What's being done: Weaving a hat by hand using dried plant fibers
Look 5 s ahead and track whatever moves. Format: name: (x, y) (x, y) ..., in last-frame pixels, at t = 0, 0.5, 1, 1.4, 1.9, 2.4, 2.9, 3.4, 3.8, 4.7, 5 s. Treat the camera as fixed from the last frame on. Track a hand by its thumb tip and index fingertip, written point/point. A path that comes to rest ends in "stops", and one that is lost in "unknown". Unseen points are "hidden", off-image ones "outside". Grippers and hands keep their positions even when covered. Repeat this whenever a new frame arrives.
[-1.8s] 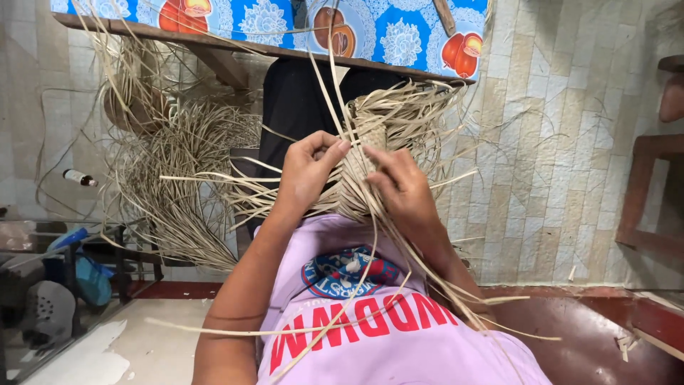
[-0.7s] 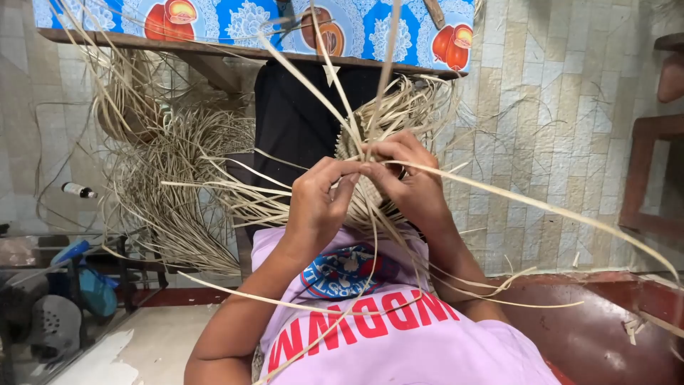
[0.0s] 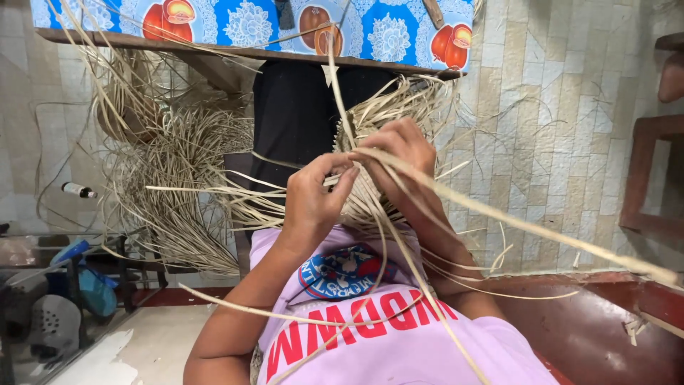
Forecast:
partly woven straw hat: (368, 180) (366, 172) (367, 175) (368, 177) (362, 177) (361, 168) (355, 172) (364, 169) (362, 170) (368, 176) (369, 179)
left hand: (355, 170)/(357, 162) (353, 161)/(352, 158) (356, 166)/(354, 167) (356, 158)/(355, 163) (352, 156)/(354, 167) (348, 189)/(348, 168) (252, 209)/(253, 167) (346, 150)/(340, 151) (352, 147)/(346, 151) (355, 167)/(362, 162) (359, 163)/(362, 158)
right hand: (354, 152)/(357, 144) (368, 173)/(362, 180) (361, 148)/(372, 153) (357, 167)/(368, 167) (350, 188)/(364, 155) (348, 191)/(347, 173) (355, 182)/(362, 140) (351, 185)/(351, 144) (357, 189)/(361, 153) (364, 169)/(363, 168) (370, 164)/(364, 163)

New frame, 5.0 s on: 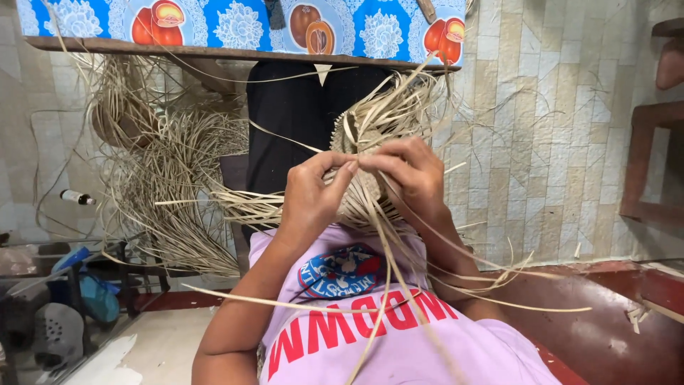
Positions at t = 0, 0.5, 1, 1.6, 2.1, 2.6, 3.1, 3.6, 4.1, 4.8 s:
partly woven straw hat: (363, 180) (361, 174) (361, 177) (357, 172) (355, 168) (349, 169) (356, 170) (358, 174) (359, 178) (364, 177)
left hand: (353, 164)/(356, 158) (349, 163)/(352, 158) (354, 161)/(348, 151) (344, 151)/(346, 154) (348, 159)/(340, 140) (225, 159)/(201, 163) (339, 144)/(338, 140) (340, 155)/(349, 148) (348, 162)/(354, 155) (355, 159)/(357, 158)
right hand: (364, 165)/(357, 164) (360, 169)/(365, 162) (355, 164)/(355, 153) (342, 193)/(362, 146) (340, 192)/(350, 157) (343, 185)/(343, 153) (359, 177)/(350, 159) (355, 168)/(347, 165) (357, 158)/(351, 156) (365, 163)/(380, 165)

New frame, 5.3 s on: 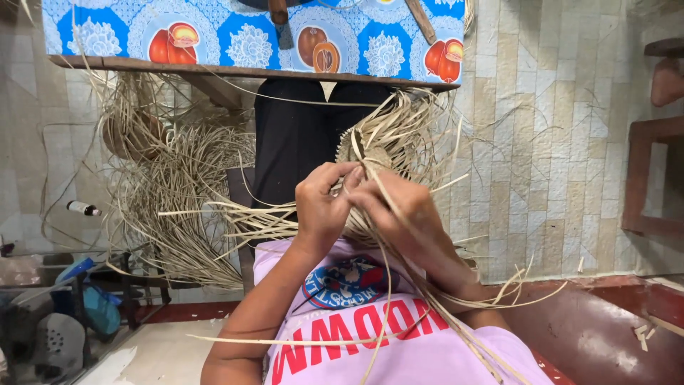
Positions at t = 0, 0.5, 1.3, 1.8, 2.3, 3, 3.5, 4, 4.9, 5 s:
partly woven straw hat: (367, 187) (365, 184) (360, 181) (361, 181) (368, 180) (365, 184) (368, 174) (374, 179) (383, 162) (382, 164)
left hand: (361, 170)/(362, 165) (356, 164)/(359, 164) (219, 145)/(237, 147) (268, 139)/(218, 112) (358, 156)/(360, 156) (369, 159)/(373, 157) (345, 145)/(349, 147) (387, 156)/(386, 157) (238, 133)/(249, 141) (231, 139)/(232, 146)
right hand: (352, 189)/(350, 188) (366, 194)/(364, 187) (372, 190)/(358, 186) (373, 196)/(359, 184) (381, 197)/(362, 185) (360, 197)/(369, 156) (429, 208)/(421, 180) (411, 262)/(437, 177) (376, 190)/(412, 125) (371, 203)/(415, 133)

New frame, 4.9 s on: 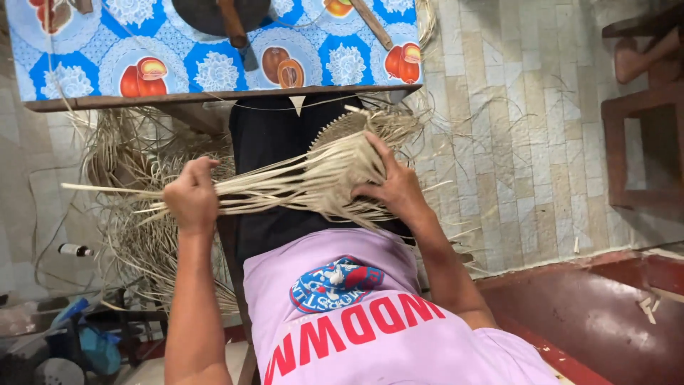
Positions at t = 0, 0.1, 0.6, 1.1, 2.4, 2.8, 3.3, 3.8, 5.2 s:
partly woven straw hat: (351, 166) (351, 168) (348, 173) (376, 166) (403, 217) (441, 211) (647, 198) (368, 156) outside
left hand: (209, 155)/(222, 162) (205, 162)/(207, 169) (372, 222)/(364, 178) (388, 250)/(386, 204) (383, 231)/(408, 166) (405, 218)/(418, 182) (560, 215)/(596, 146) (361, 167)/(343, 149) (368, 8)/outside
right hand: (346, 193)/(373, 128) (344, 206)/(377, 135) (394, 216)/(394, 154) (412, 163)/(412, 157) (416, 220)/(403, 187) (477, 201)/(464, 165) (588, 204)/(604, 160) (355, 134)/(350, 78) outside

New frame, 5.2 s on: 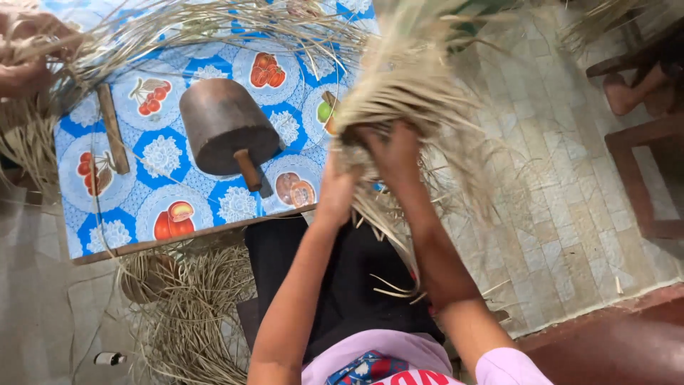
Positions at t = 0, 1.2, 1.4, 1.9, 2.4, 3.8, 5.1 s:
partly woven straw hat: (390, 123) (347, 143) (343, 143) (340, 142) (342, 146) (350, 139) (343, 141)
left hand: (368, 167)/(352, 130) (331, 132)/(333, 122) (342, 159)/(332, 132) (336, 164)/(325, 135) (341, 170)/(327, 133) (355, 167)/(341, 126) unknown
right hand: (362, 130)/(377, 117) (356, 125)/(351, 119) (340, 146)/(338, 128) (327, 154)/(338, 131) (346, 135)/(348, 126) (349, 135)/(347, 138) (341, 141)/(345, 135)

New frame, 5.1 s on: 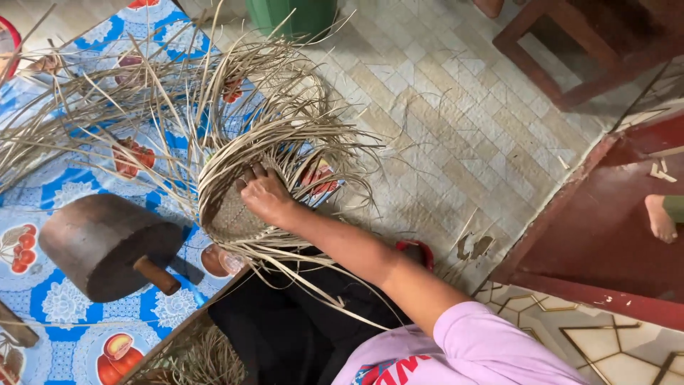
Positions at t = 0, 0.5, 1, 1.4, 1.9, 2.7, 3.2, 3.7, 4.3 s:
partly woven straw hat: (244, 195) (243, 199) (242, 207) (246, 199) (252, 199) (268, 146) (252, 129) (274, 180) (246, 201)
right hand: (242, 196)/(244, 187) (246, 197)/(239, 190) (260, 186)/(251, 180) (249, 231)/(236, 194) (246, 238)/(229, 199) (270, 248)/(280, 188) (239, 209)/(228, 182) (230, 288)/(225, 275) (246, 237)/(231, 214)

